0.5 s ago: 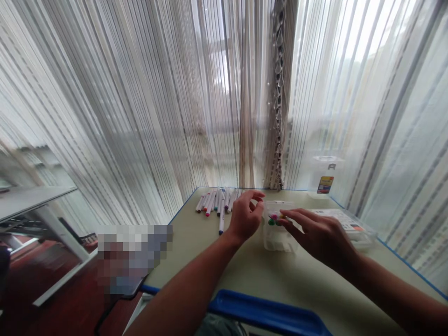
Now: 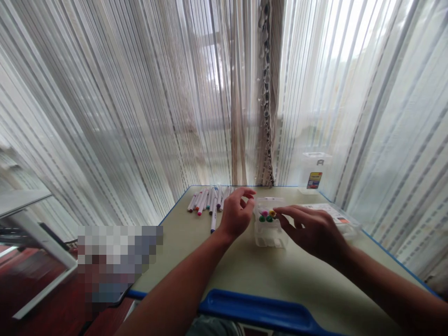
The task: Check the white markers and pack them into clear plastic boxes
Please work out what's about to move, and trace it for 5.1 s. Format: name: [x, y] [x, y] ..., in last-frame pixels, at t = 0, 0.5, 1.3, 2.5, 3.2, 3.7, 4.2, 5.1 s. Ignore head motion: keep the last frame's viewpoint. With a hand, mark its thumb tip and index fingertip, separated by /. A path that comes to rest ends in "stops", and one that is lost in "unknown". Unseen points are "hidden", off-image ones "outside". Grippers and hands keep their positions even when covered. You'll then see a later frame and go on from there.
white marker with gray cap: hidden hidden hidden hidden [230, 200] [236, 182] [244, 181] [248, 182]
left hand: [252, 201]/[256, 196] [241, 202]/[245, 202] [214, 204]/[212, 197] [230, 203]/[222, 204] [233, 199]/[226, 204] [232, 182]/[239, 193] [245, 181]/[251, 185] [248, 182]/[253, 184]
right hand: [280, 215]/[273, 214] [294, 197]/[293, 207] [295, 196]/[295, 205] unknown

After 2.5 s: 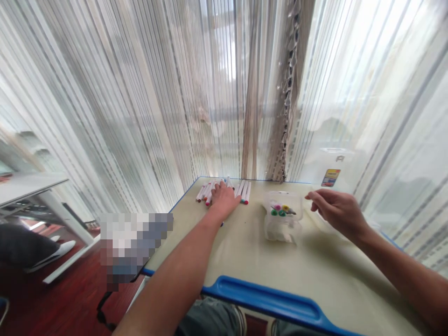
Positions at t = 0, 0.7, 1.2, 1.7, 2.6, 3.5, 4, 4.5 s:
white marker with gray cap: hidden [240, 192] [249, 173] [259, 172] [263, 173] [272, 176] [289, 190] [288, 178]
left hand: [239, 195]/[231, 195] [243, 191]/[236, 195] [245, 173]/[251, 184] [259, 172]/[265, 176] [264, 172]/[268, 175] [268, 185]/[280, 183] [273, 184]/[279, 186] [265, 174]/[268, 173]

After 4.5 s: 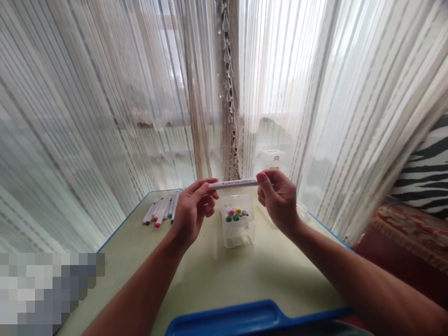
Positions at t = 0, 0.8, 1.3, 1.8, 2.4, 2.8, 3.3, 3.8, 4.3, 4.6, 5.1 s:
left hand: [214, 183]/[218, 181] [212, 184]/[215, 177] [211, 185]/[212, 178] [210, 184]/[213, 178] [211, 184]/[213, 179] [211, 184]/[213, 178] [210, 184]/[212, 179] [210, 184]/[212, 178] [210, 184]/[212, 179] [208, 184]/[211, 179] [210, 185]/[208, 183]
right hand: [261, 174]/[261, 181] [263, 171]/[257, 171] [267, 174]/[258, 173] [266, 173]/[259, 170] [267, 175]/[259, 170] [267, 183]/[260, 167] [267, 184]/[259, 167] [268, 182]/[258, 168] [267, 182]/[257, 170] [266, 182]/[256, 172] [260, 185]/[252, 178]

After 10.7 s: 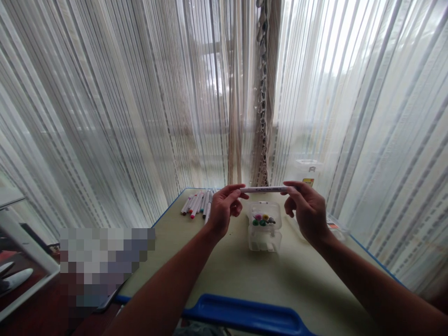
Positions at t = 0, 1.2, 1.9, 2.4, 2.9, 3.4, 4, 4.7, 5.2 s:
right hand: [287, 186]/[284, 186] [281, 190]/[278, 190] [280, 190]/[277, 190] [281, 191]/[279, 188] [281, 190]/[280, 188] [280, 191]/[279, 190] [279, 192]/[280, 189] [285, 185]/[284, 186] [286, 184]/[281, 184]

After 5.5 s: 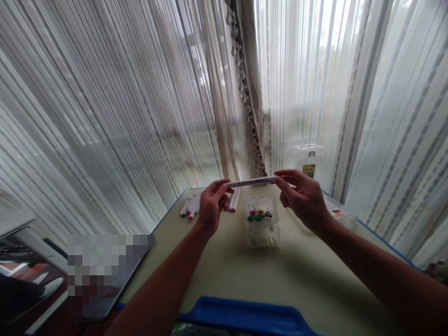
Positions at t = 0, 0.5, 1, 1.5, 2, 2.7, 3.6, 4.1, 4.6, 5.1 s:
right hand: [273, 178]/[274, 177] [271, 179]/[271, 178] [269, 181]/[269, 178] [271, 181]/[274, 179] [278, 181]/[277, 178] [278, 185]/[278, 182] stops

